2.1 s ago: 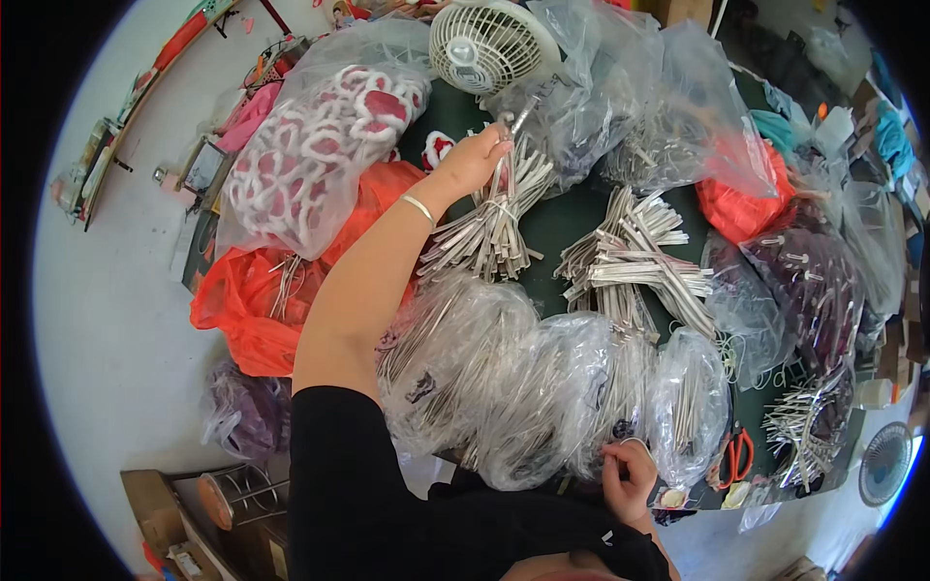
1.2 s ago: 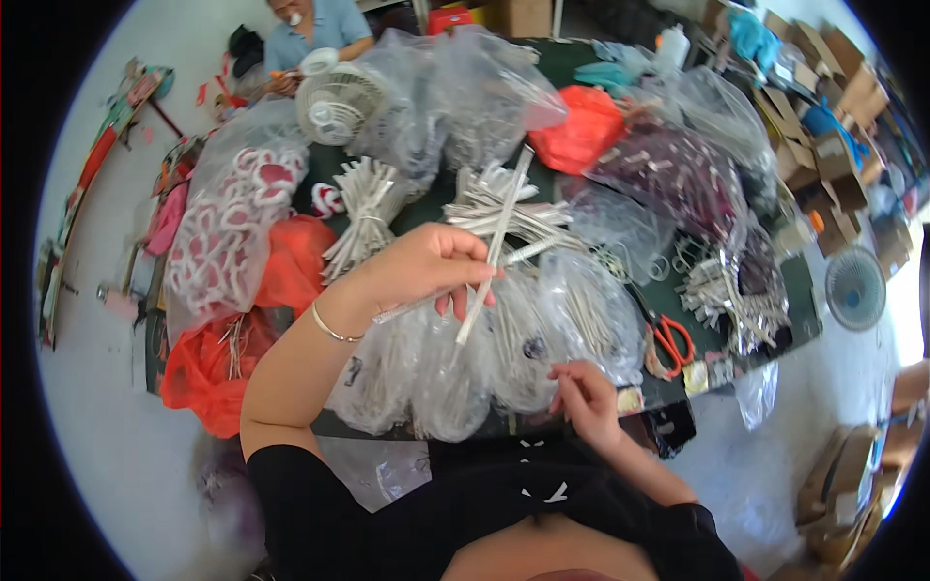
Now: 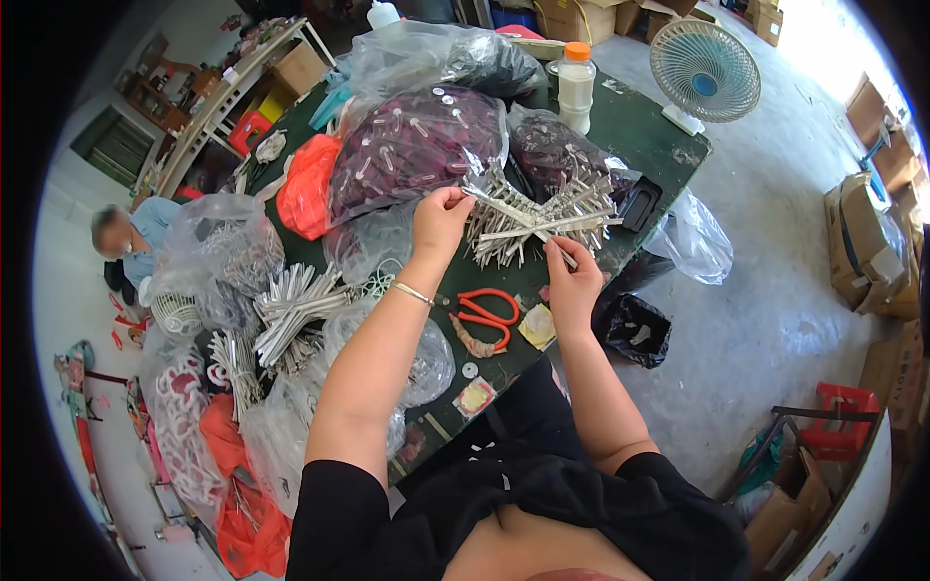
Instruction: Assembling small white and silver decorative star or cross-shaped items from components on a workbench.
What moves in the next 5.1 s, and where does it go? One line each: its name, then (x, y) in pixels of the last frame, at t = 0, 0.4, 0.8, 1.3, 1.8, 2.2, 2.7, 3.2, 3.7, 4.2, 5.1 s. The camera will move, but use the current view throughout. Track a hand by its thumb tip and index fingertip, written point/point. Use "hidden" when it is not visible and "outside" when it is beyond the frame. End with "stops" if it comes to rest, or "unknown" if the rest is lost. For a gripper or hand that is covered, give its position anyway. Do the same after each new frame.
crossed pair of silver strips: (535, 229) (536, 231) (537, 233) (546, 238) (511, 274) (475, 316) (456, 344) (469, 347) (465, 349) (442, 344) (445, 345)
silver strip set joined with beige tape: (526, 221) (530, 220) (532, 223) (542, 229) (509, 262) (475, 309) (447, 339) (455, 353) (464, 351) (448, 347) (435, 347)
left hand: (471, 198)/(469, 195) (475, 195)/(472, 195) (479, 189)/(474, 192) (485, 202)/(482, 198) (426, 239)/(423, 229) (373, 303)/(361, 290) (335, 320)/(350, 316) (423, 386)/(405, 325) (419, 383)/(408, 329) (401, 379)/(390, 330) (405, 384)/(388, 334)
right hand: (552, 245)/(552, 242) (554, 247)/(554, 243) (554, 248)/(553, 245) (561, 258)/(567, 254) (553, 279)/(561, 278) (524, 286)/(493, 280) (503, 311)/(497, 308) (514, 312)/(507, 306) (505, 316)/(499, 314) (507, 332)/(499, 344) (524, 324)/(521, 317)

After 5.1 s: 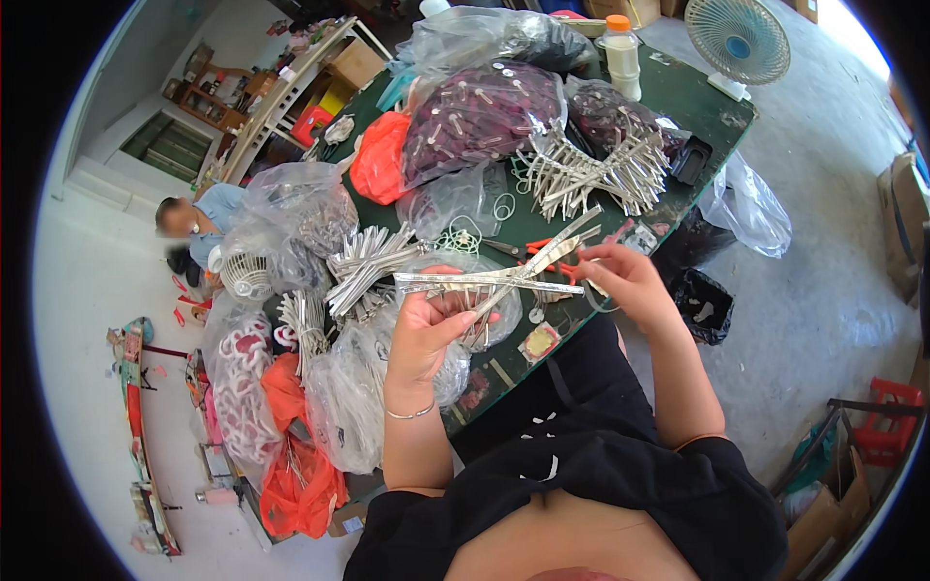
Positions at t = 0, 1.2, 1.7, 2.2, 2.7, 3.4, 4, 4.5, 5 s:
crossed pair of silver strips: (511, 283) (709, 281) (685, 283) (616, 287) (560, 257) (566, 262) (571, 262) stops
silver strip set joined with beige tape: (501, 282) (597, 167) (589, 183) (591, 188) (582, 193) (572, 173) (572, 173) (572, 173) (604, 180)
left hand: (471, 317)/(457, 271) (535, 179)/(533, 145) (541, 186)/(532, 174) (518, 176)/(518, 174) (509, 164)/(507, 162) (540, 166)/(545, 152) (639, 197)/(661, 161) (635, 202)/(661, 175) (574, 206)/(579, 185)
right hand: (586, 266)/(583, 262) (708, 292)/(717, 279) (684, 293)/(691, 281) (618, 297)/(623, 281) (565, 267)/(567, 250) (568, 273)/(571, 255) (572, 272)/(577, 255) stops

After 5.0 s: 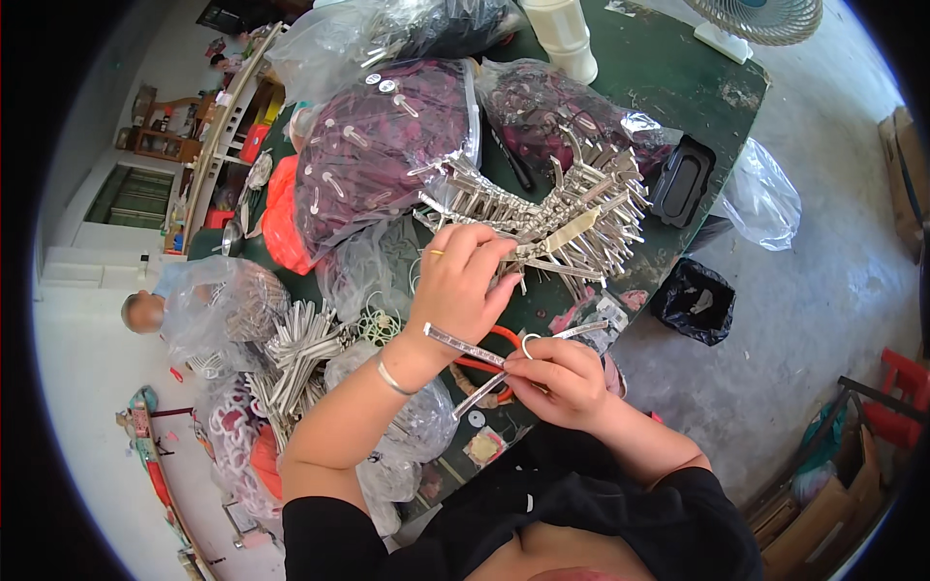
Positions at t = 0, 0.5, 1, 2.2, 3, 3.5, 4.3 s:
crossed pair of silver strips: (510, 367) (534, 409) (508, 252) (510, 268) (410, 379) (358, 393) (350, 424)
silver strip set joined with beige tape: (541, 247) (562, 321) (492, 329) (507, 356) stops
comb-like set of silver strips: (530, 221) (530, 221) (530, 221) (508, 259) (382, 347) (358, 382) (359, 406)
left hand: (507, 276)/(508, 249) (510, 331)/(516, 319) (465, 299)/(463, 289) (359, 247)/(373, 226) (425, 391)/(419, 354) (349, 401)/(347, 379) (344, 428)/(339, 405)
right hand: (514, 375)/(516, 363) (551, 410)/(547, 403) (526, 263)/(520, 254) (529, 291)/(522, 276) (432, 404)/(412, 402) (525, 405)/(520, 366) (444, 430)/(430, 382)

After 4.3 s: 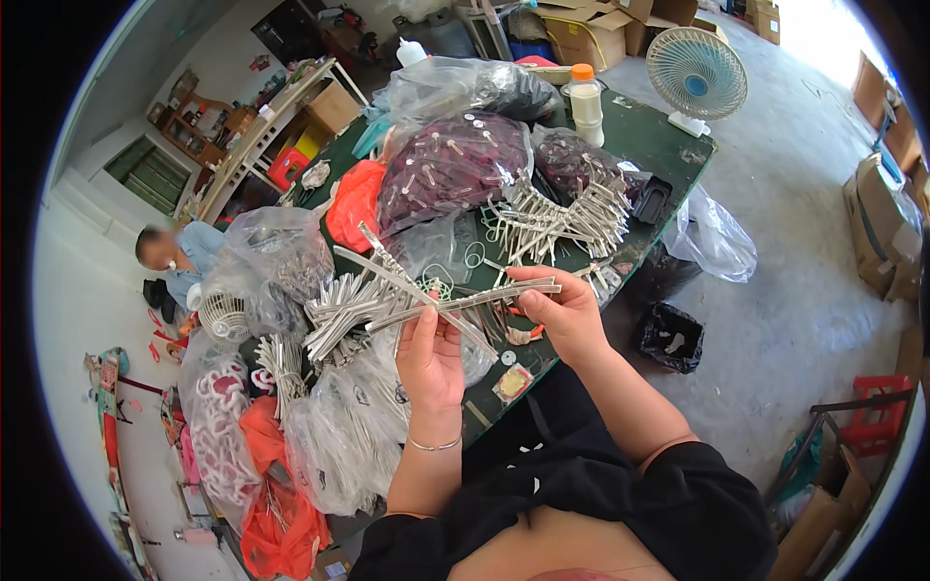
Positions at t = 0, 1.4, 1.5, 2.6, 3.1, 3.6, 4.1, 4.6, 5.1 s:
crossed pair of silver strips: (436, 305) (461, 311) (468, 315) (506, 348) (509, 352) (495, 336) (501, 338) (491, 349) (422, 425)
comb-like set of silver strips: (440, 301) (443, 305) (448, 307) (501, 331) (504, 331) (494, 326) (507, 319) (515, 272) (550, 207)
left hand: (425, 314)/(425, 296) (449, 317)/(449, 300) (455, 318)/(456, 301) (498, 345)/(502, 332) (499, 349)/(507, 338) (483, 337)/(491, 330) (486, 334)/(490, 325) (477, 346)/(480, 331) (413, 423)/(410, 418)
right hand: (519, 297)/(510, 270) (548, 286)/(543, 287) (547, 285)/(544, 280) (484, 269)/(476, 270) (486, 259)/(485, 280) (495, 283)/(496, 290) (514, 340)/(507, 338) (538, 288)/(529, 276) (561, 204)/(561, 192)

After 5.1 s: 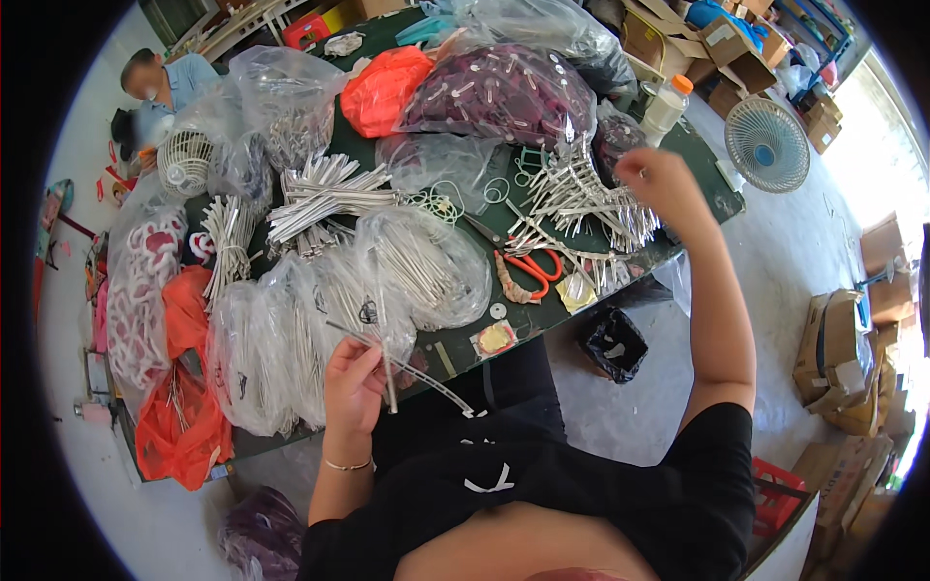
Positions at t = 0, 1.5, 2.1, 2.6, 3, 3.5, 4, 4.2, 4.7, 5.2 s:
crossed pair of silver strips: (387, 356) (411, 345) (426, 326) (465, 311) (439, 319) (433, 333) (418, 328) (342, 360) hidden hidden
left hand: (377, 350)/(375, 343) (393, 342)/(391, 337) (401, 326)/(399, 320) (373, 375)/(372, 358) (347, 377)/(314, 348) (343, 385)/(315, 360) (285, 426)/(272, 414) (262, 418)/(239, 405) (296, 408)/(275, 391) (267, 412)/(253, 396)
right hand: (617, 185)/(619, 174) (673, 164)/(675, 151) (461, 284)/(457, 260) (457, 319)/(451, 318) (431, 325)/(432, 322) (427, 342)/(427, 341) (408, 339)/(402, 322) (313, 374)/(290, 359) (259, 373)/(250, 373) (220, 341)/(220, 336)

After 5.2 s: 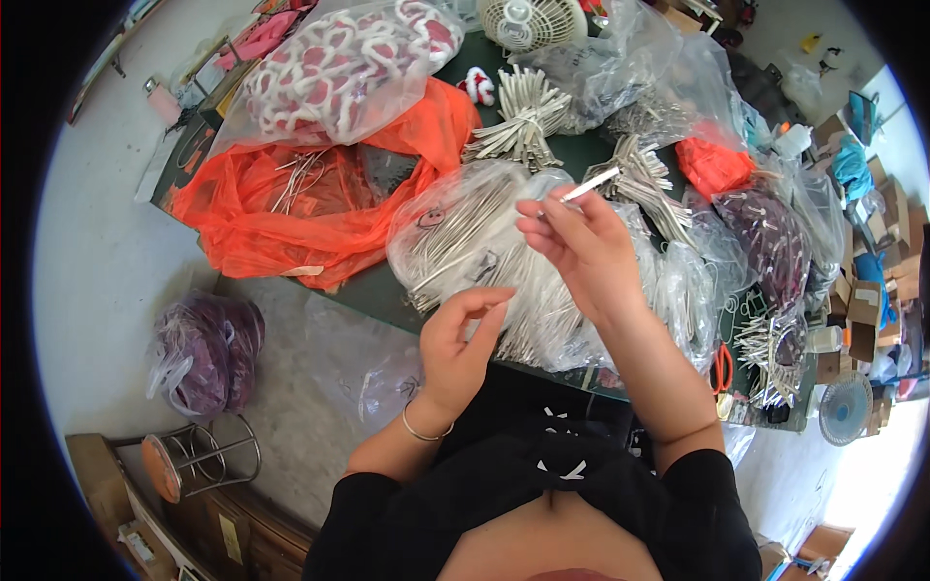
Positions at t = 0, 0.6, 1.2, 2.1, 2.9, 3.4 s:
single thin silver strip: (581, 190) (626, 293) (662, 355) (656, 367) (670, 345) (652, 324)
left hand: (507, 314)/(505, 287) (589, 273)/(601, 267) (636, 361)/(639, 353) (652, 379)/(645, 387) (621, 355)/(623, 347) (622, 337)/(623, 334)
right hand: (551, 215)/(546, 208) (690, 325)/(685, 317) (689, 355)/(686, 345) (665, 372)/(664, 363) (698, 350)/(691, 345) (670, 328)/(670, 325)

